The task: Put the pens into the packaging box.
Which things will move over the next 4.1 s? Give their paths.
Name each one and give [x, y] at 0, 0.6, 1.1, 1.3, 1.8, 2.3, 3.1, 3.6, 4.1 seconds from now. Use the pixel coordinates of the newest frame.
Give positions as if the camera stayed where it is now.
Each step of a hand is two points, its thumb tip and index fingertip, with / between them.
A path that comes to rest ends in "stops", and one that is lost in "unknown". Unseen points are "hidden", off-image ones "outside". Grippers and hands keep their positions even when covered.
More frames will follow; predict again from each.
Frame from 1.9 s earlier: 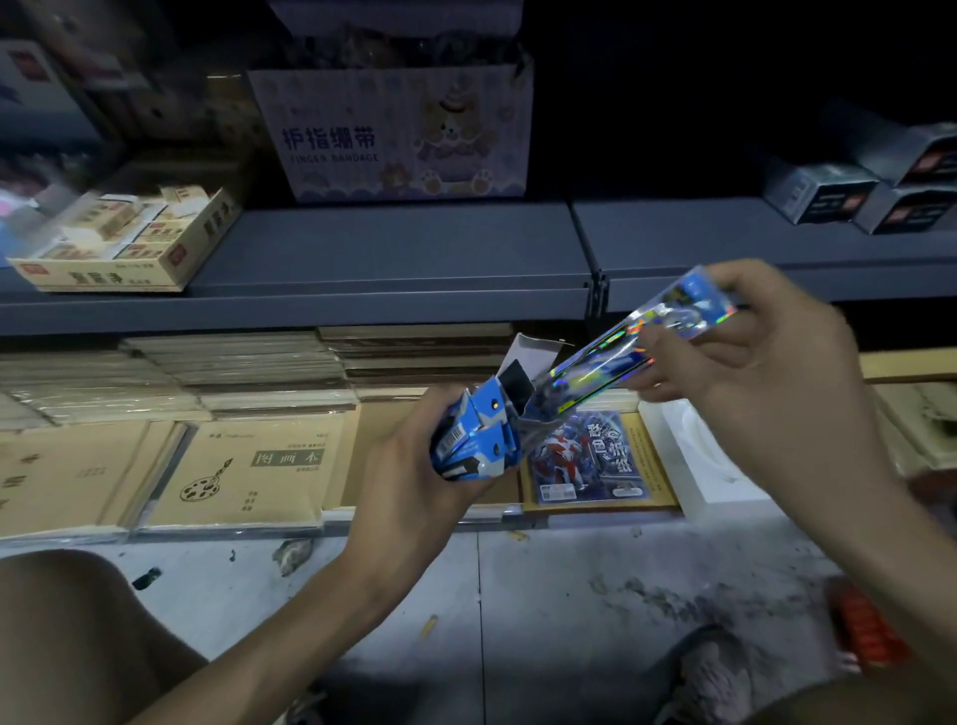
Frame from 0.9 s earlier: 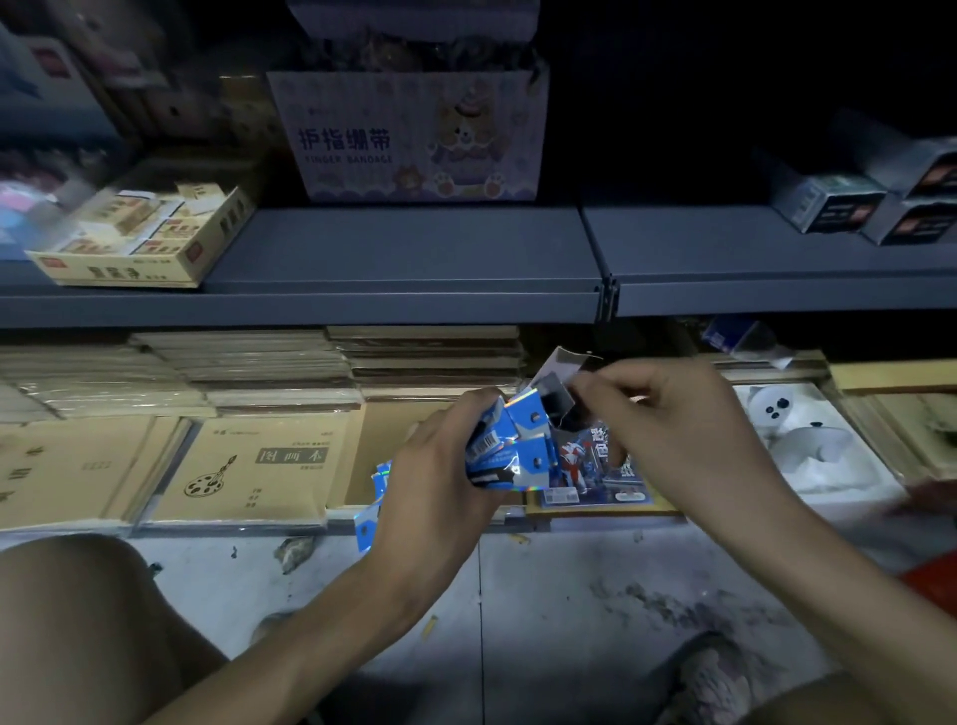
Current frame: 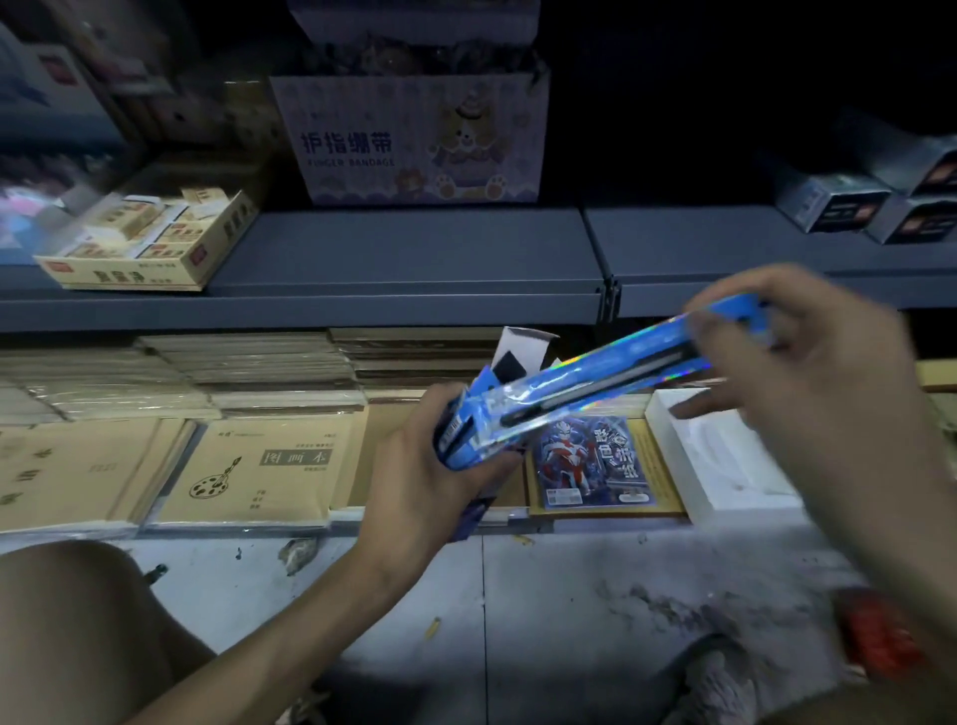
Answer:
small cardboard pen box: [511, 377] [520, 414] [554, 410] [553, 404] [553, 392] [547, 384] [499, 476] [524, 427] [520, 418]
bunch of blue packaged pens: [467, 431] [477, 430] [500, 445] [498, 442] [504, 443] [499, 441] [499, 427] [484, 418] [488, 430]
pen in blue holographic sleeve: [613, 374] [657, 358] [594, 393] [587, 389] hidden hidden hidden hidden hidden
pen in blue holographic sleeve: hidden hidden hidden hidden hidden [528, 422] [664, 292] [675, 329] [685, 354]
left hand: [514, 456]/[484, 406] [527, 462]/[493, 400] [537, 483]/[519, 419] [530, 478]/[516, 412] [531, 477]/[514, 412] [521, 466]/[507, 410] stops
right hand: [699, 313]/[691, 322] [715, 332]/[716, 330] [580, 400]/[586, 398] [574, 399]/[576, 399] [571, 407]/[547, 421] [530, 421]/[544, 435] [823, 254]/[843, 229] [732, 327]/[730, 325] [723, 345]/[736, 346]

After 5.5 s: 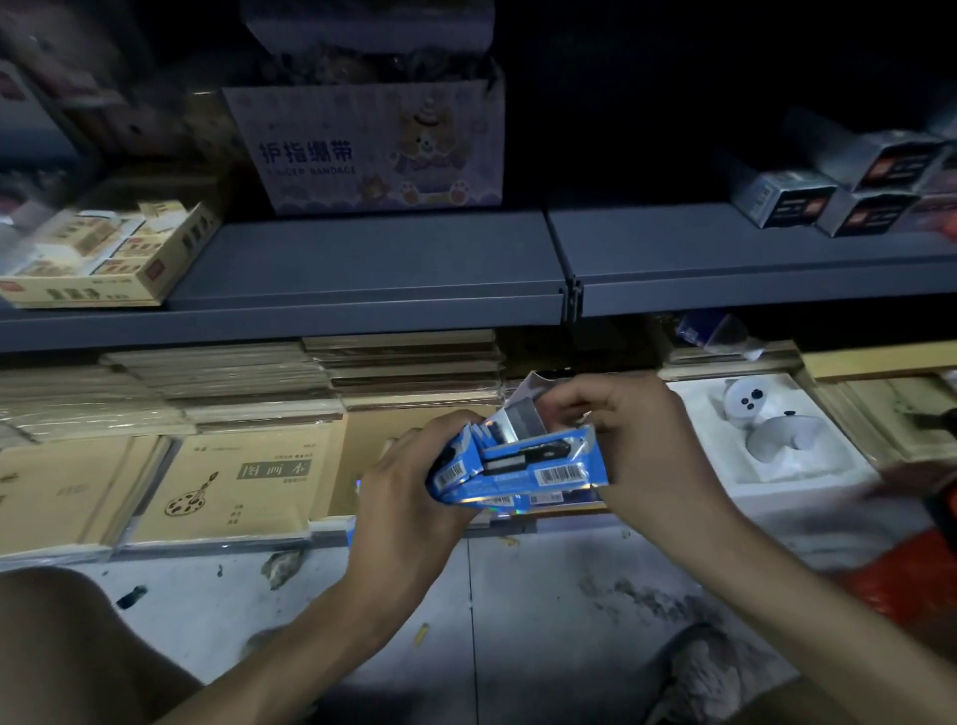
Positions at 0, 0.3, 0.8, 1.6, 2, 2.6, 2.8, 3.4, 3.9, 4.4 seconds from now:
small cardboard pen box: [520, 411] [504, 396] [494, 417] [488, 403] [495, 402] [510, 408] [514, 404] [514, 397] [490, 376] [496, 407]
bunch of blue packaged pens: [471, 469] [459, 453] [448, 447] [447, 446] [454, 453] [466, 457] [470, 454] [461, 440] [439, 422] [448, 429]
pen in blue holographic sleeve: [523, 463] [508, 442] [639, 320] [623, 359] [616, 357] [549, 401] [548, 393] hidden hidden hidden
pen in blue holographic sleeve: hidden hidden hidden hidden hidden hidden hidden [487, 453] [582, 379] [644, 339]
left hand: [497, 485]/[489, 420] [472, 482]/[473, 418] [485, 478]/[466, 425] [483, 473]/[469, 410] [480, 472]/[478, 420] [478, 476]/[493, 421] [479, 469]/[481, 417] [488, 465]/[481, 409] [488, 446]/[469, 398] [495, 451]/[479, 410]
right hand: [557, 459]/[532, 434] [573, 344]/[562, 424] [708, 298]/[702, 307] [684, 327]/[676, 342] [660, 331]/[663, 353] [549, 412]/[560, 420] [561, 393]/[561, 404] [491, 436]/[522, 477] [651, 342]/[659, 353] [734, 296]/[767, 313]

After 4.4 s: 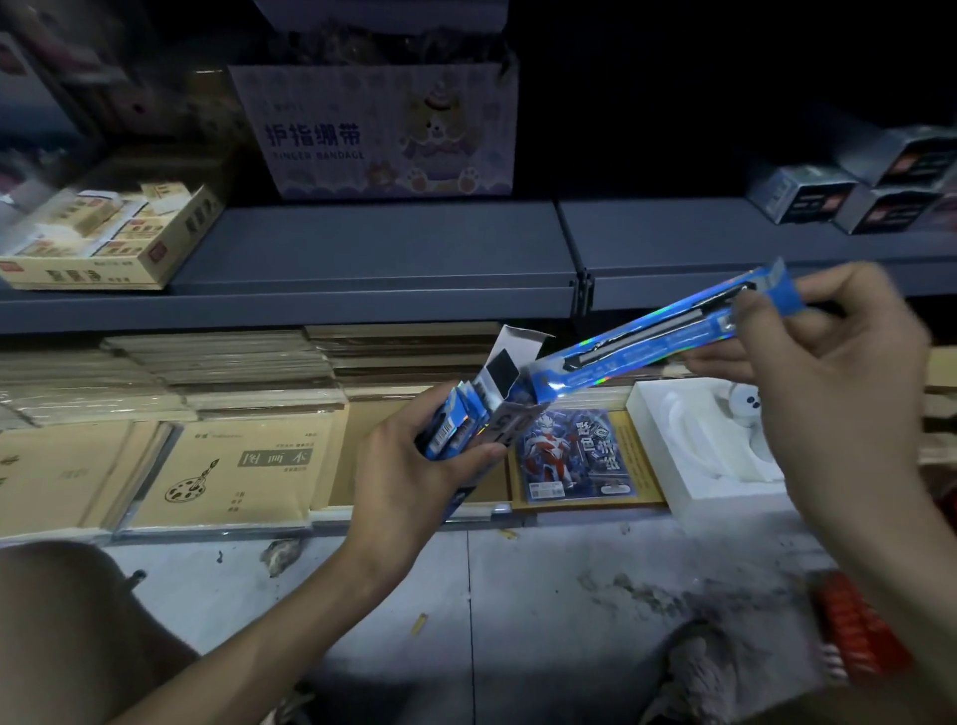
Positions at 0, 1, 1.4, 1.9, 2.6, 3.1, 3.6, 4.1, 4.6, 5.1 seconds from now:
small cardboard pen box: [502, 401] [525, 404] [534, 406] [525, 400] [550, 371] [524, 374] [502, 402] [511, 401] [521, 408] [526, 398]
bunch of blue packaged pens: [453, 422] [468, 438] [473, 442] [470, 432] [461, 443] [454, 438] [458, 424] [458, 428] [466, 437] [473, 433]
pen in blue holographic sleeve: [658, 335] [561, 385] hidden hidden hidden hidden hidden hidden hidden hidden
pen in blue holographic sleeve: hidden hidden hidden hidden [494, 424] [606, 365] [667, 340] [651, 343] [573, 388] hidden
left hand: [501, 445]/[485, 403] [519, 462]/[504, 402] [515, 458]/[493, 397] [508, 450]/[492, 402] [521, 442]/[512, 397] [515, 450]/[496, 388] [504, 447]/[495, 396] [505, 449]/[489, 388] [511, 456]/[494, 393] [519, 451]/[501, 384]
right hand: [753, 292]/[788, 310] [556, 380]/[560, 402] [563, 403]/[542, 405] [620, 349]/[597, 359] [535, 407]/[553, 429] [733, 293]/[731, 310] [801, 285]/[829, 293] [781, 277]/[810, 282] [597, 368]/[611, 371] [569, 377]/[563, 374]

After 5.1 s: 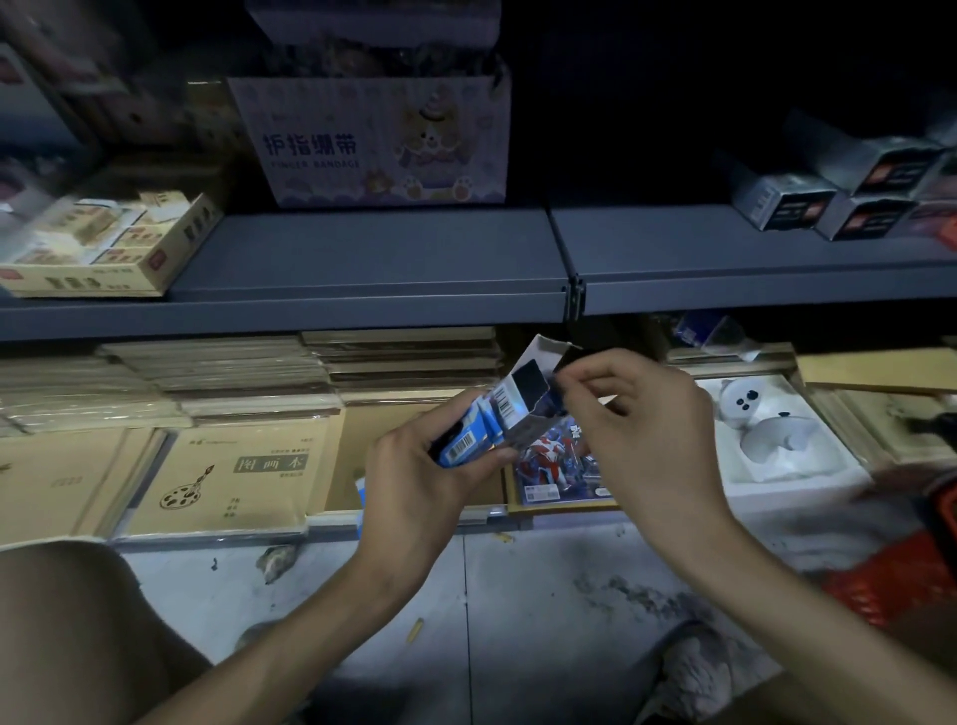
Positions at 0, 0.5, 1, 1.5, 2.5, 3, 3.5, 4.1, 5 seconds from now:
small cardboard pen box: [520, 401] [523, 397] [532, 386] [573, 364] [495, 395] [477, 406] [498, 401] [526, 386] [530, 384]
bunch of blue packaged pens: [468, 435] [468, 434] [472, 431] [466, 442] [442, 410] [429, 419] [448, 429] [469, 420] [476, 415]
pen in blue holographic sleeve: hidden hidden hidden [496, 426] [582, 320] [644, 334] [602, 373] [555, 375] hidden
left hand: [514, 453]/[495, 387] [513, 443]/[499, 385] [497, 449]/[511, 403] [498, 452]/[513, 405] [478, 426]/[468, 384] [471, 449]/[458, 403] [482, 454]/[466, 387] [507, 441]/[487, 373] [506, 443]/[490, 380]
right hand: [562, 380]/[555, 377] [564, 388]/[544, 390] [476, 440]/[499, 413] [491, 425]/[502, 418] [689, 283]/[680, 280] [717, 324]/[720, 316] [633, 361]/[646, 370] [557, 380]/[562, 389] [564, 371]/[555, 376]

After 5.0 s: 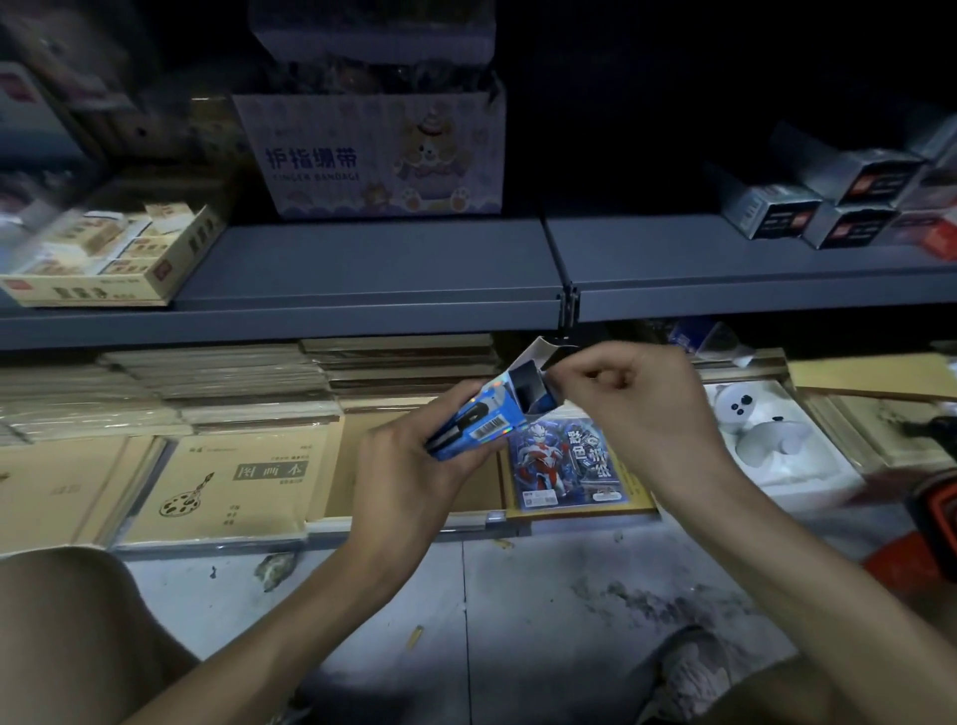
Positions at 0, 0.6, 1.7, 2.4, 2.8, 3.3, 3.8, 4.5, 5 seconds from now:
small cardboard pen box: [526, 389] [531, 364] [507, 406] [532, 390] [527, 389] [532, 404] [532, 389] [548, 393] [524, 377]
pen in blue holographic sleeve: hidden [487, 423] [661, 342] [588, 399] [567, 401] hidden hidden hidden hidden
pen in blue holographic sleeve: hidden hidden [465, 412] [489, 435] [485, 438] [493, 449] [495, 440] [499, 423] [520, 408]
left hand: [503, 447]/[487, 385] [502, 438]/[486, 377] [490, 455]/[475, 392] [501, 467]/[485, 400] [496, 464]/[480, 399] [493, 471]/[477, 410] [508, 468]/[495, 404] [517, 462]/[500, 399] [508, 463]/[494, 401]
right hand: [559, 376]/[550, 381] [521, 397]/[509, 392] [726, 320]/[722, 318] [573, 403]/[576, 408] [559, 413]/[543, 403] [551, 440]/[524, 434] [552, 411]/[525, 410] [585, 362]/[567, 376] [569, 379]/[567, 376]

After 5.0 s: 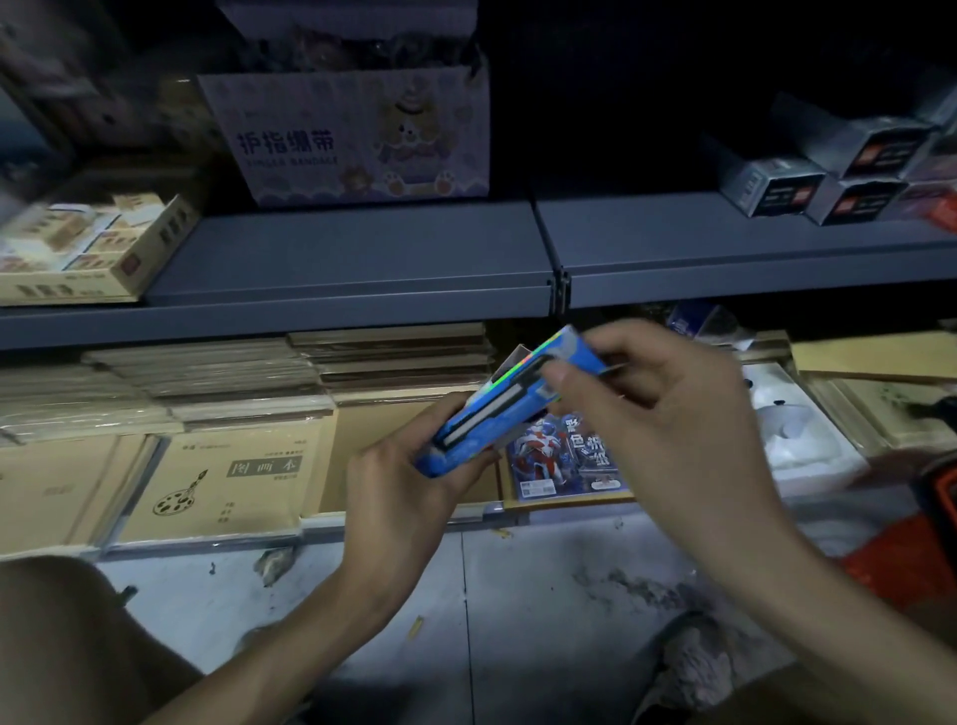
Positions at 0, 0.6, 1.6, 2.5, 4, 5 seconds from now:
small cardboard pen box: [513, 368] [470, 406] [502, 412] [497, 399] [454, 422] [467, 419]
pen in blue holographic sleeve: [508, 401] [635, 336] [554, 374] hidden hidden hidden
pen in colorful holographic sleeve: hidden [432, 432] [457, 442] [452, 435] [560, 353] [557, 387]
left hand: [499, 457]/[482, 394] [471, 459]/[452, 400] [497, 469]/[474, 404] [487, 454]/[468, 394] [467, 438]/[458, 387] [485, 453]/[473, 402]
right hand: [557, 369]/[554, 366] [712, 301]/[745, 316] [550, 374]/[550, 386] [525, 404]/[510, 444] [644, 324]/[649, 324] [576, 375]/[577, 369]

